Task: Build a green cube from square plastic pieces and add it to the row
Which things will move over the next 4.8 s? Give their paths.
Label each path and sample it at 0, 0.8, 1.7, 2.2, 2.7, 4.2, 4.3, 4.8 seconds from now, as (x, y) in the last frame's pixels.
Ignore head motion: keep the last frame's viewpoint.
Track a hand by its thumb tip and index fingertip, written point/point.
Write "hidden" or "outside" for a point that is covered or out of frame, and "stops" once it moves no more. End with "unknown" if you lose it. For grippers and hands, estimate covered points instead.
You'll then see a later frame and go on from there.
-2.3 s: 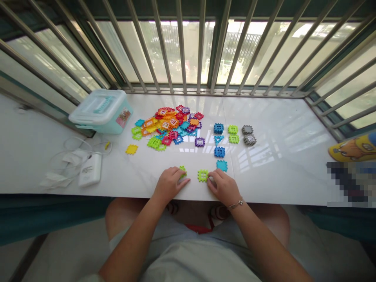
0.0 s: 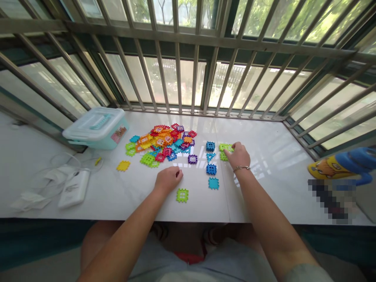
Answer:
green square plastic piece: (183, 195) (183, 195) (182, 196) (190, 196) (190, 192) (224, 145) stops
right hand: (226, 150)/(232, 148) (220, 148)/(226, 147) (185, 203)/(186, 195) (196, 203)/(193, 196) (194, 200)/(194, 193) (225, 148)/(227, 149) stops

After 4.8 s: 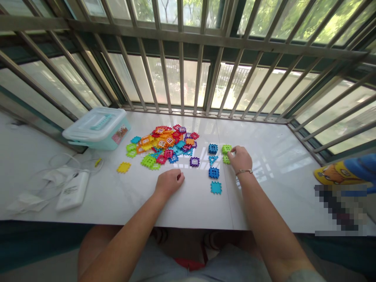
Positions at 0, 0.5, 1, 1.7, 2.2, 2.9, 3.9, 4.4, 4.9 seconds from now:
green square lattice piece: (149, 161) (149, 161) (149, 161) (149, 161) (149, 161) (154, 175) (154, 186) (147, 197) (145, 207)
green square plastic piece: (155, 166) (155, 166) (155, 166) (155, 166) (155, 166) hidden (164, 181) stops
left hand: (181, 175)/(179, 179) (181, 174)/(179, 179) (181, 177)/(178, 181) (172, 170)/(172, 171) (158, 174)/(152, 168) (158, 175)/(156, 171) (151, 173)/(152, 175) (159, 205)/(167, 205) (149, 205)/(149, 202)
right hand: (229, 153)/(232, 153) (241, 198)/(245, 205) stops

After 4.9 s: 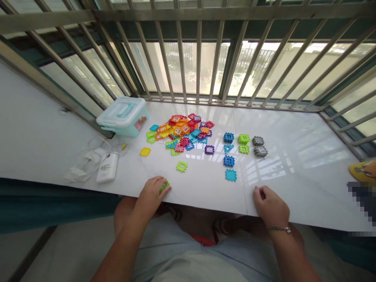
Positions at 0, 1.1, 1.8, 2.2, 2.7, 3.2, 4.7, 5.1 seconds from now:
green square plastic piece: (244, 149) (244, 149) (244, 149) (244, 149) (244, 149) (244, 149) (246, 137) (246, 137)
green square lattice piece: (164, 186) (175, 176) (166, 163) (181, 160) stops
green square plastic piece: (182, 167) (182, 167) (182, 167) (196, 163) (193, 162) stops
left hand: (168, 185)/(167, 182) (174, 175)/(170, 174) (172, 176)/(172, 164) (197, 177)/(197, 163) (166, 155)/(165, 162) (167, 152)/(166, 157) stops
right hand: (257, 189)/(260, 196) (257, 189)/(259, 196) (257, 189)/(260, 197) (256, 189)/(259, 197) (256, 189)/(259, 196) (245, 156)/(251, 149) (244, 141)/(250, 131) (243, 141)/(248, 130)

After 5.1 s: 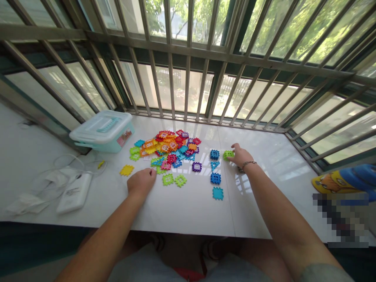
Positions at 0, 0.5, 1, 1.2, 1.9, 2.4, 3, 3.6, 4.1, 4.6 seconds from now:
stack of green square pieces: (227, 156) (227, 156) (227, 156) (227, 156) (226, 155) (227, 156) (204, 188) (198, 197) stops
left hand: (152, 171)/(151, 176) (152, 171)/(151, 176) (152, 171)/(151, 176) (152, 170)/(151, 176) (152, 171)/(151, 177) (152, 170)/(151, 176) (152, 170)/(151, 176) (181, 202)/(177, 203) (197, 205)/(193, 196) (192, 203)/(193, 199)
right hand: (228, 158)/(232, 148) (228, 159)/(231, 148) (228, 161)/(225, 147) (228, 162)/(224, 148) (228, 161)/(224, 150) (229, 162)/(227, 150) (209, 195)/(203, 180) (203, 206)/(202, 188) (207, 205)/(207, 196) (208, 203)/(206, 198)

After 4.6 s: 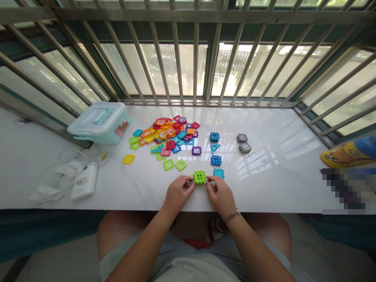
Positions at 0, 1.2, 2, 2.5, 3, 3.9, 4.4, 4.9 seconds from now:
stack of green square pieces: (199, 178) (200, 177) (199, 182) (198, 186) (197, 188) (197, 188) (190, 187) (190, 185)
left hand: (193, 184)/(193, 181) (197, 178)/(195, 177) (194, 188)/(195, 180) (199, 196)/(194, 181) (199, 195)/(198, 181) (205, 195)/(201, 182) (199, 191)/(195, 180) (198, 189)/(193, 179)
right hand: (208, 184)/(206, 179) (200, 179)/(203, 178) (203, 189)/(206, 181) (202, 192)/(205, 187) (201, 197)/(202, 191) (208, 199)/(202, 192) (203, 180)/(198, 170) (202, 179)/(198, 174)

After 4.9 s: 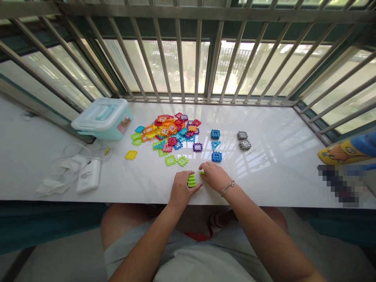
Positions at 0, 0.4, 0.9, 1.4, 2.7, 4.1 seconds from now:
right hand: (203, 174)/(199, 170) (198, 177)/(197, 173) (197, 187)/(194, 176) (197, 186)/(197, 179) (192, 188)/(191, 177) (192, 185)/(193, 177)

